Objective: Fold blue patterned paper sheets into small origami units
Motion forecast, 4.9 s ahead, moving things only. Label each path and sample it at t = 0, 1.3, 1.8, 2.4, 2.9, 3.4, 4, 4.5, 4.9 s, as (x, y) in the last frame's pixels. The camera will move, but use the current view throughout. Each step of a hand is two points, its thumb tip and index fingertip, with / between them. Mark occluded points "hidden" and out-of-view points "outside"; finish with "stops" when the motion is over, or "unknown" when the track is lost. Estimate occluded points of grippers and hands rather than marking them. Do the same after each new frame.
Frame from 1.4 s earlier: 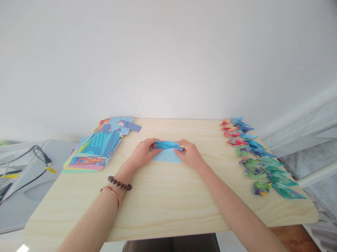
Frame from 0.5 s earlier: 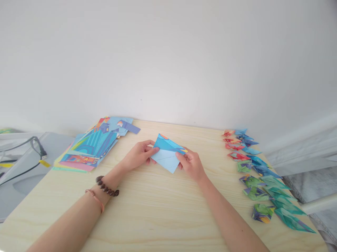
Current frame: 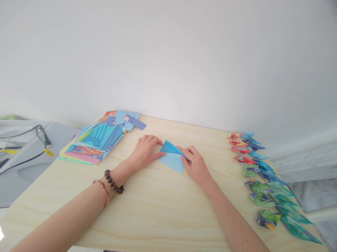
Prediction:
blue patterned origami sheet: (173, 156) (166, 174) stops
left hand: (164, 154)/(163, 145) (154, 158)/(160, 156) (153, 168)/(160, 162) (153, 168)/(159, 162) (153, 169)/(159, 163) (153, 169)/(159, 162) (153, 167)/(159, 162) (155, 170)/(160, 162) (154, 170)/(161, 163)
right hand: (184, 158)/(176, 149) (181, 174)/(159, 172) (183, 176)/(159, 173) (182, 175)/(160, 172) (178, 175)/(161, 172) (181, 174)/(162, 170) (179, 174)/(160, 170) (182, 174)/(161, 171) (182, 175)/(161, 171)

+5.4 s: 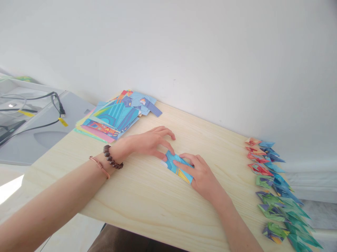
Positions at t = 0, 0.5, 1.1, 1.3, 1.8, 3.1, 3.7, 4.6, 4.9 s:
right hand: (194, 171)/(174, 162) (185, 163)/(179, 158) (183, 162)/(176, 158) (184, 161)/(177, 158) (185, 163)/(181, 160) (197, 167)/(191, 167) (199, 165)/(194, 164) (190, 157)/(189, 156) (191, 157)/(189, 158)

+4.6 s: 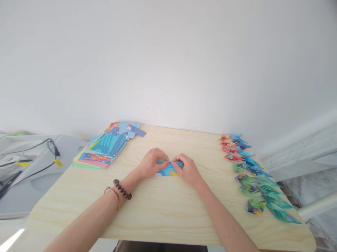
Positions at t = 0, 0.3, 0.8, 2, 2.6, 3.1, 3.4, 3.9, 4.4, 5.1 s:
right hand: (175, 163)/(174, 163) (175, 163)/(173, 164) (174, 166)/(173, 166) (175, 160)/(175, 160) (176, 165)/(176, 165) (176, 167)/(176, 168) (175, 167)/(175, 167) (176, 164)/(177, 165) (176, 167)/(175, 168) (176, 169)/(178, 171)

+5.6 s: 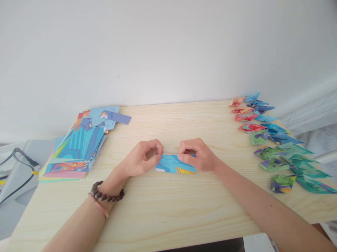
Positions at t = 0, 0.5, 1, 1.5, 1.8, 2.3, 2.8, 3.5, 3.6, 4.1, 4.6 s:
blue patterned origami sheet: (175, 164) (179, 160) (170, 162) (170, 161) (174, 160) (174, 159) (173, 153) (168, 161) (168, 158) (166, 153) (164, 153)
left hand: (161, 156)/(159, 157) (154, 150)/(153, 151) (166, 156)/(165, 155) (161, 155)/(160, 155) (157, 154)/(156, 155) (153, 152)/(151, 154) (157, 151)/(154, 147) (163, 157)/(169, 154) (163, 154)/(169, 152) (162, 154)/(167, 147) (163, 155)/(166, 145)
right hand: (179, 157)/(185, 161) (183, 152)/(190, 158) (176, 158)/(177, 158) (178, 155)/(179, 156) (180, 153)/(182, 154) (182, 151)/(185, 152) (185, 140)/(188, 144) (176, 156)/(176, 147) (175, 157)/(178, 151) (177, 156)/(171, 149) (177, 156)/(166, 149)

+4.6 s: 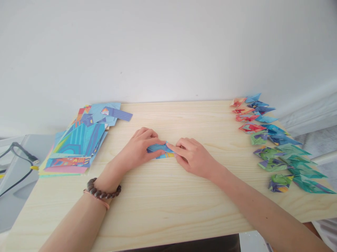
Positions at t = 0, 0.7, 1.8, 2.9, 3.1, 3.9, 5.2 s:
right hand: (177, 154)/(167, 146) (178, 154)/(168, 146) (179, 155)/(169, 149) (179, 155)/(169, 148) (179, 155)/(169, 148) (179, 155)/(169, 149) (178, 150)/(174, 148)

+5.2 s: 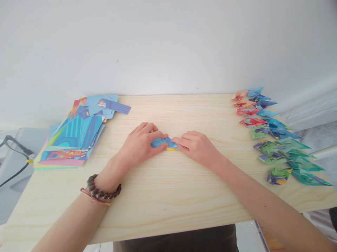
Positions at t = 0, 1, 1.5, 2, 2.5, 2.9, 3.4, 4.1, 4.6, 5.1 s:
blue patterned origami sheet: (165, 143) (166, 143) (160, 153) (157, 160) (158, 168) (156, 173) (160, 169) (161, 169) (155, 168) (161, 146)
left hand: (166, 145)/(167, 137) (167, 145)/(166, 138) (164, 143)/(160, 141) (163, 149)/(163, 150) (161, 157)/(162, 158) (158, 163)/(160, 163) (155, 158)/(154, 158) (163, 159)/(162, 164) (157, 153)/(153, 159) (159, 137)/(161, 136)
right hand: (178, 144)/(173, 142) (188, 148)/(182, 149) (170, 142)/(171, 145) (169, 150)/(169, 153) (171, 156)/(169, 159) (171, 161)/(171, 166) (176, 159)/(176, 164) (176, 162)/(176, 165) (183, 165)/(185, 169) (174, 145)/(181, 141)

